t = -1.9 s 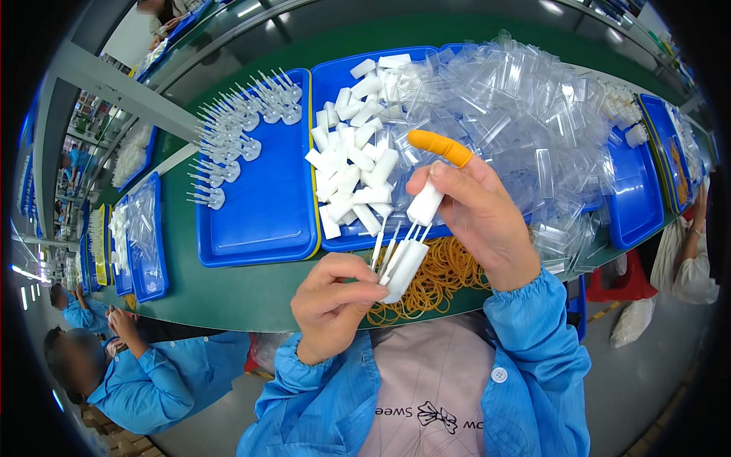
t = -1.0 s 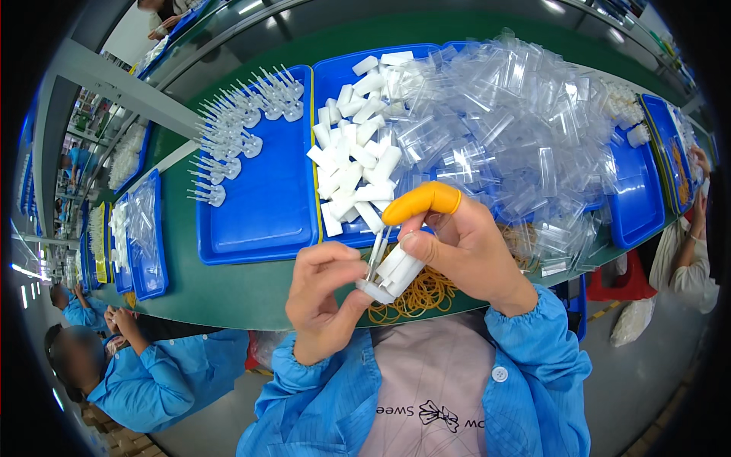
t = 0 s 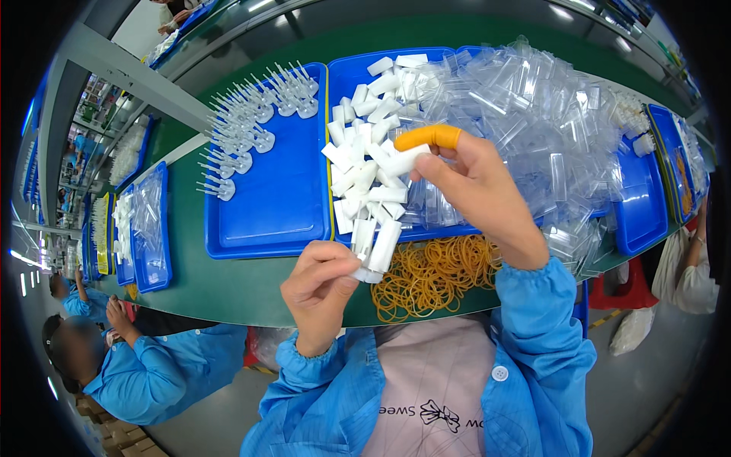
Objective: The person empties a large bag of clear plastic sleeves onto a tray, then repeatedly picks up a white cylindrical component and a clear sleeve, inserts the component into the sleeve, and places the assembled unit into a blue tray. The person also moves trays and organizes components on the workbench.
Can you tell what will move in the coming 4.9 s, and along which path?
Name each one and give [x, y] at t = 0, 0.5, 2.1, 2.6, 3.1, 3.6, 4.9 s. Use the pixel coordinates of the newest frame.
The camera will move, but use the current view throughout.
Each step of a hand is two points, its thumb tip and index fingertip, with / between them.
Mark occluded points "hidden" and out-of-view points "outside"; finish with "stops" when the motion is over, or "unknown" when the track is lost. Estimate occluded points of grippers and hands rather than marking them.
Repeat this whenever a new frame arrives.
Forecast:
clear pronged plastic holder: [371, 254] [387, 267] [354, 250] [333, 231] [329, 230] [378, 269] [376, 261]
white foam component: [363, 239] [379, 249] hidden hidden hidden hidden hidden
white foam component: [405, 161] [419, 198] hidden hidden hidden hidden hidden
white foam component: hidden hidden [409, 153] [392, 184] [406, 172] [394, 203] [393, 236]
left hand: [359, 274]/[353, 261] [372, 288]/[371, 280] [335, 269]/[336, 255] [326, 259]/[326, 246] [321, 258]/[315, 243] [362, 295]/[362, 283] [358, 295]/[377, 282]
right hand: [418, 160]/[406, 144] [432, 171]/[418, 174] [406, 175]/[408, 160] [402, 193]/[406, 174] [410, 185]/[428, 180] [409, 187]/[395, 166] [407, 223]/[399, 211]

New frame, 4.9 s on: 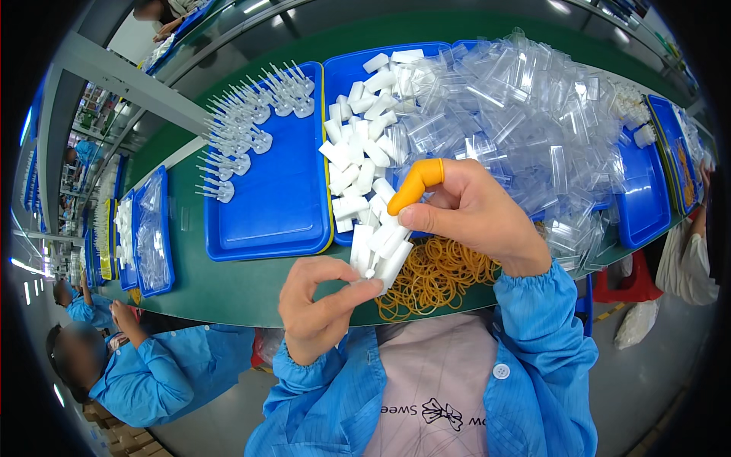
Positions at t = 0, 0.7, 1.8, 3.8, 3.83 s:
clear pronged plastic holder: [376, 259] [385, 258] [380, 251] [464, 269] [466, 271]
left hand: [359, 294]/[377, 280] [367, 282]/[359, 267] [350, 267]/[357, 223] [442, 297]/[433, 252] [443, 300]/[434, 254]
right hand: [406, 221]/[397, 208] [395, 271]/[389, 247] [500, 371]/[491, 347] [516, 280]/[531, 259] [515, 285]/[530, 263]

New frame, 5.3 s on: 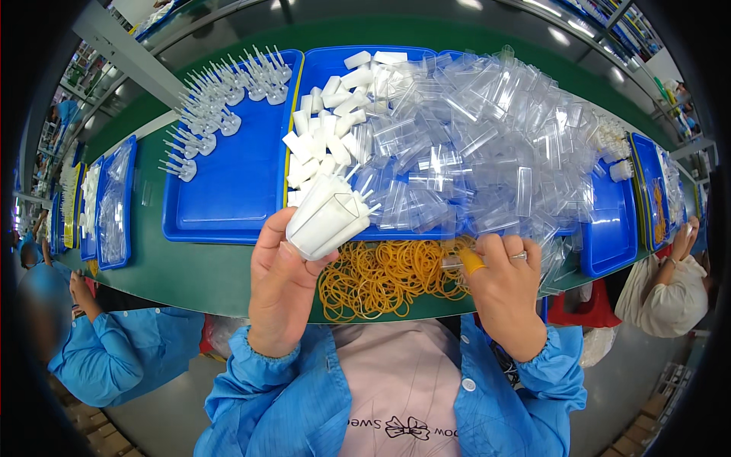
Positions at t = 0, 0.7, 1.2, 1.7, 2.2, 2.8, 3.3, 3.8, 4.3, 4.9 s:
clear pronged plastic holder: [328, 218] [382, 259] [426, 296] [432, 298] [421, 290] [399, 286] [377, 280] [306, 228] stops
clear plastic sleeve: [459, 262] [517, 253] [510, 266] [490, 282] [470, 294] hidden hidden hidden hidden hidden
left hand: [284, 245]/[297, 208] [352, 290]/[339, 220] [401, 332]/[406, 277] [404, 329]/[426, 288] [394, 317]/[404, 274] [352, 296]/[340, 249] [357, 290]/[351, 246] [287, 253]/[286, 203] unknown
right hand: [477, 277]/[474, 260] [531, 270]/[537, 241] [525, 276]/[538, 230] [507, 288]/[515, 248] [483, 305]/[500, 266] [457, 310]/[471, 289] [462, 334]/[483, 286] [550, 307]/[559, 296] [545, 302]/[555, 294] [554, 306]/[566, 298]

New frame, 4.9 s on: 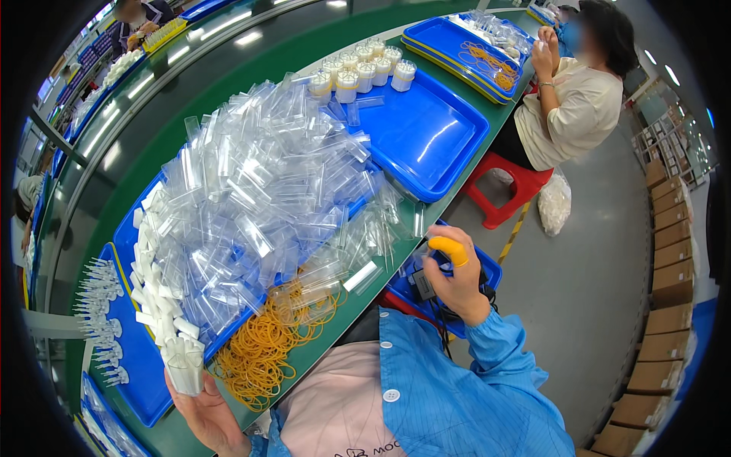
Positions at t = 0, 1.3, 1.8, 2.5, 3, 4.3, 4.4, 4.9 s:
clear pronged plastic holder: [185, 367] [282, 360] [285, 364] [285, 377] [234, 358] [267, 364] stops
clear plastic sleeve: [420, 256] [310, 324] [305, 337] [301, 381] hidden hidden hidden hidden
clear plastic sleeve: hidden hidden hidden hidden hidden [296, 318] [292, 325] [290, 334]
left hand: [181, 394]/[169, 361] [290, 392]/[258, 355] [294, 388]/[264, 358] [285, 410]/[261, 375] [233, 388]/[213, 361] [276, 395]/[246, 379] [281, 396]/[250, 381] [282, 391]/[250, 375]
right hand: [426, 256]/[428, 241] [319, 328]/[317, 283] [313, 344]/[309, 309] [315, 384]/[306, 369] [288, 343]/[274, 317] [299, 309]/[308, 280] [293, 307]/[305, 289] [287, 306]/[297, 300]

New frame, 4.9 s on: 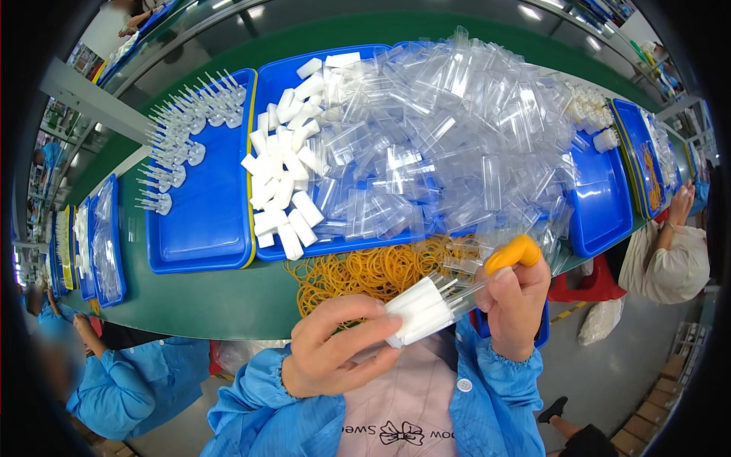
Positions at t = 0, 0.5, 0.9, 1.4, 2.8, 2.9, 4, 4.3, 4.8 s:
clear pronged plastic holder: [418, 312] [409, 309] [406, 297] [412, 328] [371, 275] [372, 277] [412, 308] [412, 313] [406, 317]
clear plastic sleeve: [466, 296] [453, 301] [445, 298] [425, 333] hidden hidden hidden hidden hidden
clear plastic sleeve: hidden hidden hidden hidden [516, 251] [511, 254] [460, 297] [461, 298] [451, 308]
left hand: [395, 342]/[399, 315] [385, 340]/[415, 310] [385, 328]/[382, 279] [384, 359]/[380, 311] [354, 310]/[345, 251] [357, 312]/[348, 253] [399, 345]/[399, 302] [394, 345]/[398, 314] [392, 348]/[402, 323]
right hand: [493, 272]/[493, 270] [464, 295]/[474, 277] [468, 304]/[478, 280] [449, 347]/[467, 330] [527, 263]/[537, 241] [528, 268]/[539, 244] [490, 281]/[495, 264] [493, 283]/[496, 270] [470, 299]/[482, 279]

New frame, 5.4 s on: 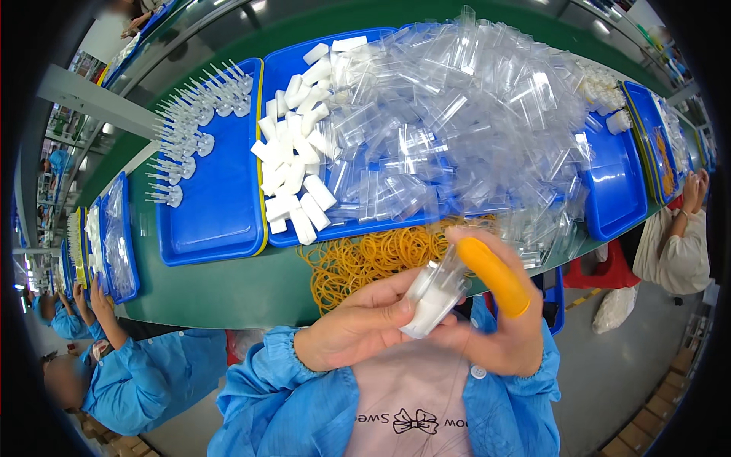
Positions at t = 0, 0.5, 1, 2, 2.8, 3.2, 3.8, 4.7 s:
clear pronged plastic holder: [427, 303] [417, 303] [271, 257] [350, 299] [392, 319] [343, 291] [381, 307] [311, 253]
clear plastic sleeve: [443, 286] [419, 295] hidden hidden hidden hidden hidden hidden
yellow rubber band: hidden hidden hidden [394, 280] [383, 339] [368, 344] [343, 306] [307, 246]
left hand: [410, 299]/[447, 277] [386, 294]/[437, 274] [237, 248]/[294, 217] [387, 317]/[362, 236] [406, 356]/[418, 314] [309, 292]/[341, 268] [388, 300]/[366, 225] [273, 242]/[310, 193]
right hand: [434, 333]/[450, 256] [401, 342]/[405, 281] [415, 300]/[425, 252] [406, 279]/[410, 264] [379, 366]/[359, 352] [415, 394]/[391, 385] [393, 331]/[384, 287] [557, 282]/[556, 259]

